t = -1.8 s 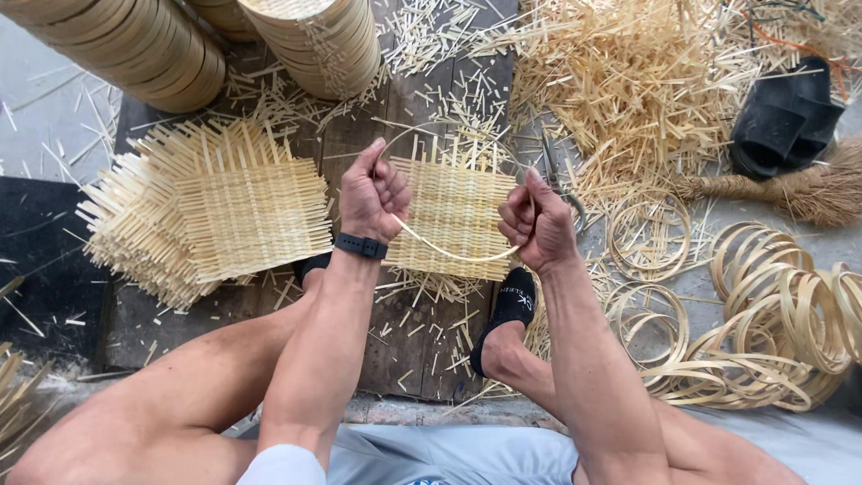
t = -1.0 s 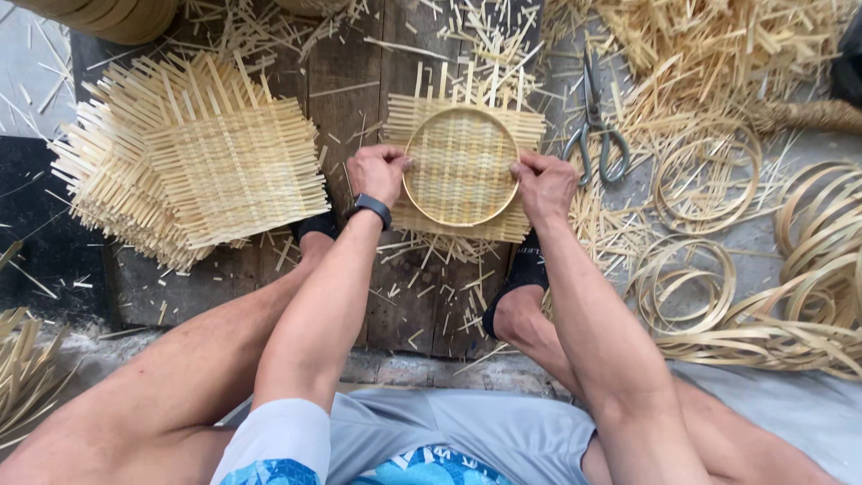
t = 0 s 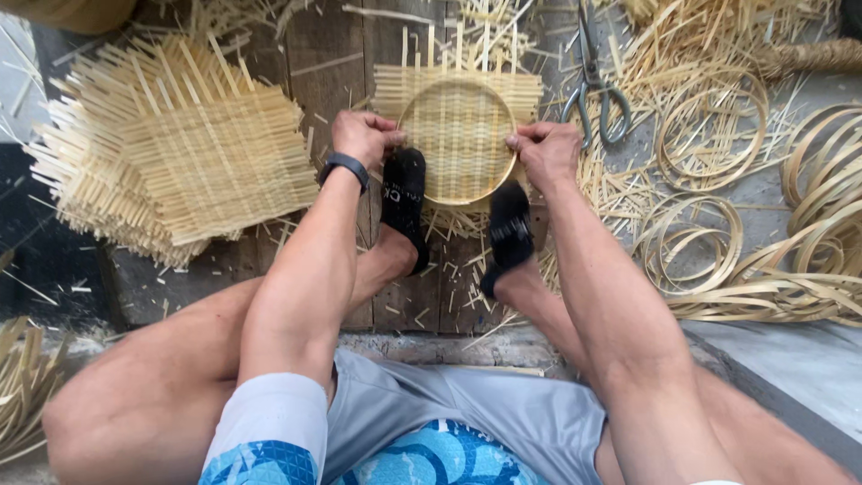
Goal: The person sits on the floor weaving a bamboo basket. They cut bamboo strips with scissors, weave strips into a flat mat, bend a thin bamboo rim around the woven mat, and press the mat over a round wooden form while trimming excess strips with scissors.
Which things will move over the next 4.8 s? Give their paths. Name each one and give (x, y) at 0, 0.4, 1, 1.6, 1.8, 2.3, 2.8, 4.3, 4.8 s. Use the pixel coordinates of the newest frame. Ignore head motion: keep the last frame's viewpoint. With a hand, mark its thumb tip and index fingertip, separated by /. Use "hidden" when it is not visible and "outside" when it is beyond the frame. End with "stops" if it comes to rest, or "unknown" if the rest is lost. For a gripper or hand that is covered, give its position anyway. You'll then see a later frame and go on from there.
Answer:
thin bamboo ring: (457, 140) (456, 136) (456, 125) (460, 136) (486, 121) stops
woven bamboo mat: (457, 135) (456, 127) (459, 125) (460, 138) (489, 119) (486, 123) (483, 117) (481, 127) (480, 124)
round wooden form: hidden hidden hidden hidden (487, 139) (489, 125) stops
metal scissors: (593, 84) (593, 84) (593, 84) (593, 84) (593, 84) (610, 67) (611, 134) (553, 109) (556, 107)
left hand: (401, 135)/(394, 129) (468, 76)/(466, 60) (469, 58)/(467, 63) (479, 110)/(461, 80) (483, 130)/(464, 102) (503, 152)/(478, 101) (497, 152)/(515, 81) (485, 131)/(424, 60) (507, 156)/(481, 82)
right hand: (510, 140)/(519, 132) (450, 173)/(473, 99) (452, 108)/(465, 78) (570, 38)/(558, 39) (701, 128)/(700, 137) (590, 123)/(619, 103) (580, 152)/(598, 158) (565, 135)/(589, 115) (569, 128)/(593, 111)

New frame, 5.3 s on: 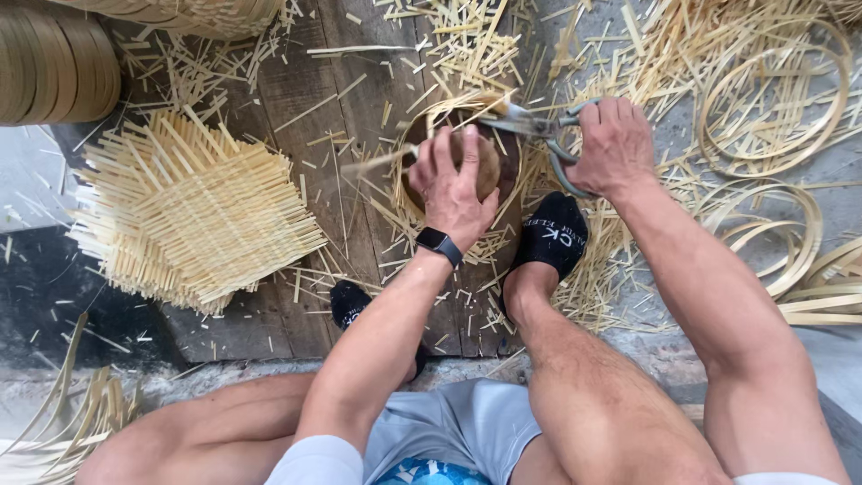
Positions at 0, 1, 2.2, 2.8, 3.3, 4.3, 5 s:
metal scissors: (541, 128) (548, 125) (550, 125) (529, 121) (540, 126) (626, 87) (626, 87)
left hand: (497, 193)/(464, 120) (491, 195)/(437, 126) (464, 208)/(477, 133) (478, 199)/(470, 127) (469, 214)/(480, 136) (468, 97)/(454, 98) (426, 169)/(411, 158)
right hand: (577, 147)/(597, 129) (586, 137)/(603, 136) (576, 126)/(601, 125) (562, 128)/(590, 124) (576, 132)/(592, 130) (511, 154)/(516, 157) (520, 180)/(522, 178)

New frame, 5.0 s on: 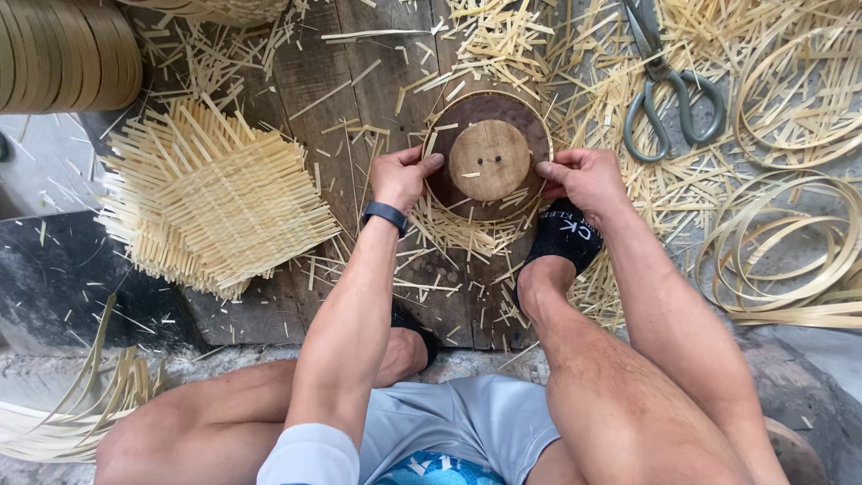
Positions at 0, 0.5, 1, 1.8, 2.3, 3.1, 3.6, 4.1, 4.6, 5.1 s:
thin bamboo ring: (488, 156) (489, 137) (505, 123) (453, 52) hidden hidden hidden hidden hidden hidden
woven bamboo mat: hidden hidden (496, 120) (453, 52) hidden hidden hidden hidden hidden hidden
round wooden form: (488, 158) (489, 136) (514, 123) (561, 145) (485, 136) (460, 119) (454, 125) hidden hidden hidden
woven bamboo mat: (245, 212) (245, 212) (245, 212) (245, 212) (245, 212) (224, 198) (281, 150) (471, 129) (464, 145) (464, 145)
thin bamboo ring: hidden hidden hidden hidden hidden hidden hidden (817, 67) (837, 86) (760, 112)
left hand: (442, 155)/(427, 144) (459, 176)/(464, 177) (485, 170)/(471, 123) (454, 136)/(470, 109) outside (304, 218)/(268, 156) (384, 201)/(385, 181) (418, 144)/(381, 123) (382, 150)/(350, 128) (447, 138)/(433, 82)
right hand: (540, 167)/(542, 165) (529, 176)/(525, 181) (503, 169)/(540, 127) (598, 179)/(562, 150) (575, 147)/(528, 151) (512, 154)/(499, 169) (587, 122)/(554, 126) (540, 132)/(547, 112) (719, 126)/(750, 120) (790, 185)/(783, 171)

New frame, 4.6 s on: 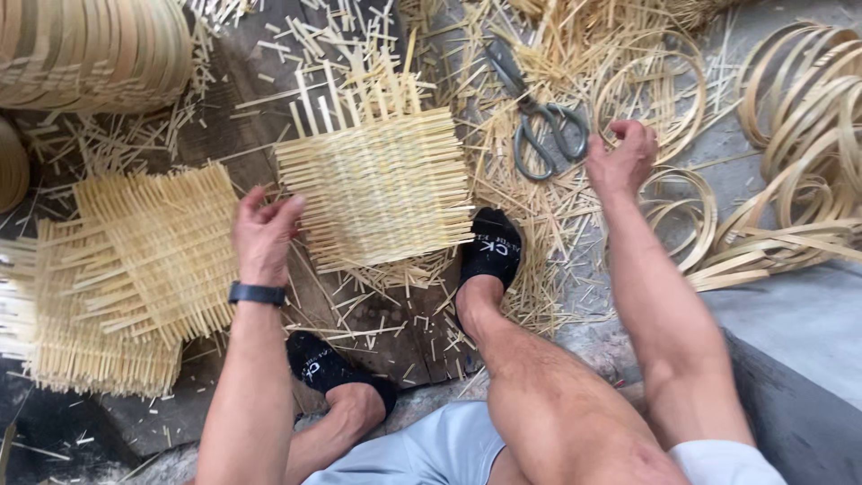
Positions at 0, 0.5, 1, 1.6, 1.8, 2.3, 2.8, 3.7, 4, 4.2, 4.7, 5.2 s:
thin bamboo ring: (649, 101) (587, 128) outside outside outside (328, 425) hidden hidden hidden hidden hidden hidden
thin bamboo ring: hidden hidden hidden hidden hidden hidden (670, 183) (696, 117) (551, 162) (490, 237) (384, 382) (389, 346)
left hand: (302, 204)/(267, 190) (349, 183)/(327, 139) (370, 283)/(407, 280) (274, 270)/(346, 336) (284, 264)/(356, 325) (184, 328)/(349, 267) (222, 254)/(280, 231) (437, 311)/(437, 288) (396, 200)/(424, 171) (349, 234)/(386, 219) (201, 311)/(260, 323) (292, 245)/(288, 285)
right hand: (584, 141)/(605, 134) (632, 178)/(625, 169) (426, 319)/(408, 294) (360, 352)/(318, 352) (373, 334)/(330, 338) (396, 269)/(402, 236) (717, 44)/(681, 47) (649, 184)/(642, 178) (667, 221)/(646, 217) (599, 236)/(611, 169) (508, 217)/(454, 233) (451, 224)/(502, 268)

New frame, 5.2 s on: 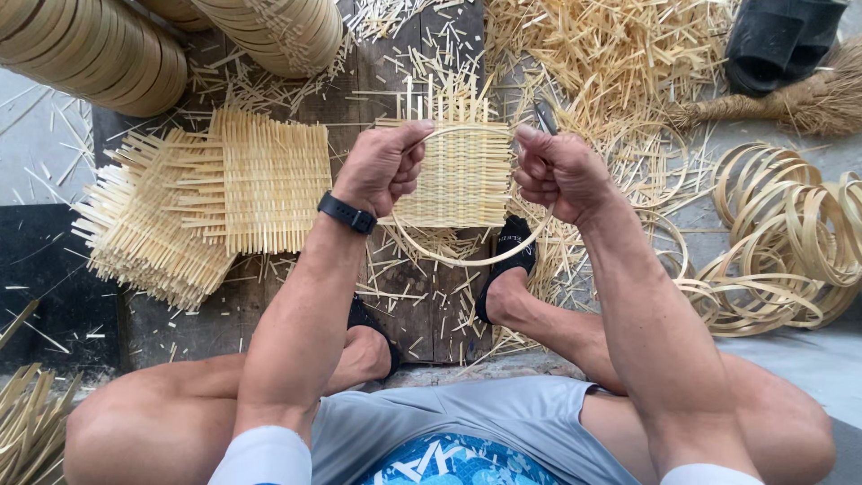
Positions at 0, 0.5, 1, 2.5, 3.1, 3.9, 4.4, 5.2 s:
metal scissors: (545, 121) (545, 121) (545, 121) (545, 121) (545, 121) (545, 121) (561, 154) (536, 184)
thin bamboo ring: (469, 195) (457, 171) (443, 166) (445, 166) (438, 172) (433, 174) (460, 175) (450, 165)
left hand: (424, 123)/(411, 149) (391, 121)/(398, 146) (398, 161)/(395, 144) (414, 142)/(408, 131) (426, 123)/(429, 122) (439, 154)/(429, 126) (447, 210)/(447, 195) (469, 198)/(461, 141)
right hand: (526, 126)/(549, 167) (529, 120)/(533, 153) (489, 157)/(491, 149) (469, 167)/(475, 144) (419, 181)/(416, 155) (565, 124)/(571, 128) (565, 193)/(585, 175) (528, 199)/(547, 194)

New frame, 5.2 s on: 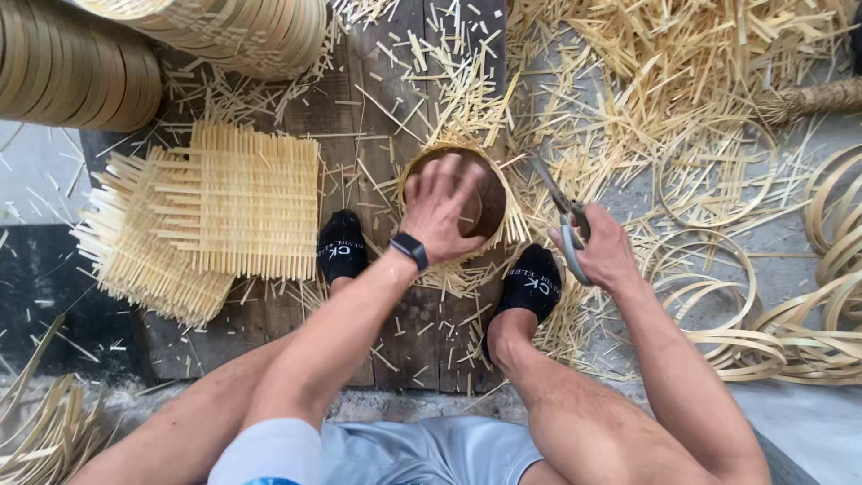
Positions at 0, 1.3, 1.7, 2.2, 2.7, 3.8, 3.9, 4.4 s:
round wooden form: (454, 199) (457, 210) (453, 211) (458, 216) (454, 215) (453, 209) stops
metal scissors: (566, 213) (551, 190) (540, 192) (525, 189) (525, 189) (518, 185) (528, 189) (533, 190)
woven bamboo mat: (457, 195) (457, 210) (453, 211) (458, 214) (452, 209) stops
thin bamboo ring: (454, 199) (457, 210) (453, 211) (458, 216) (454, 215) (453, 209) stops
left hand: (478, 236)/(467, 170) (483, 237)/(450, 176) (482, 234)/(446, 176) (471, 250)/(475, 185) (470, 248)/(461, 178) (474, 248)/(475, 182) (473, 251)/(467, 180) (475, 241)/(467, 182)
right hand: (553, 236)/(579, 228) (566, 208)/(591, 194) (567, 200)/(582, 194) (554, 201)/(572, 192) (559, 194)/(573, 193) (545, 201)/(564, 189) (554, 198)/(570, 196) (560, 199)/(574, 195)

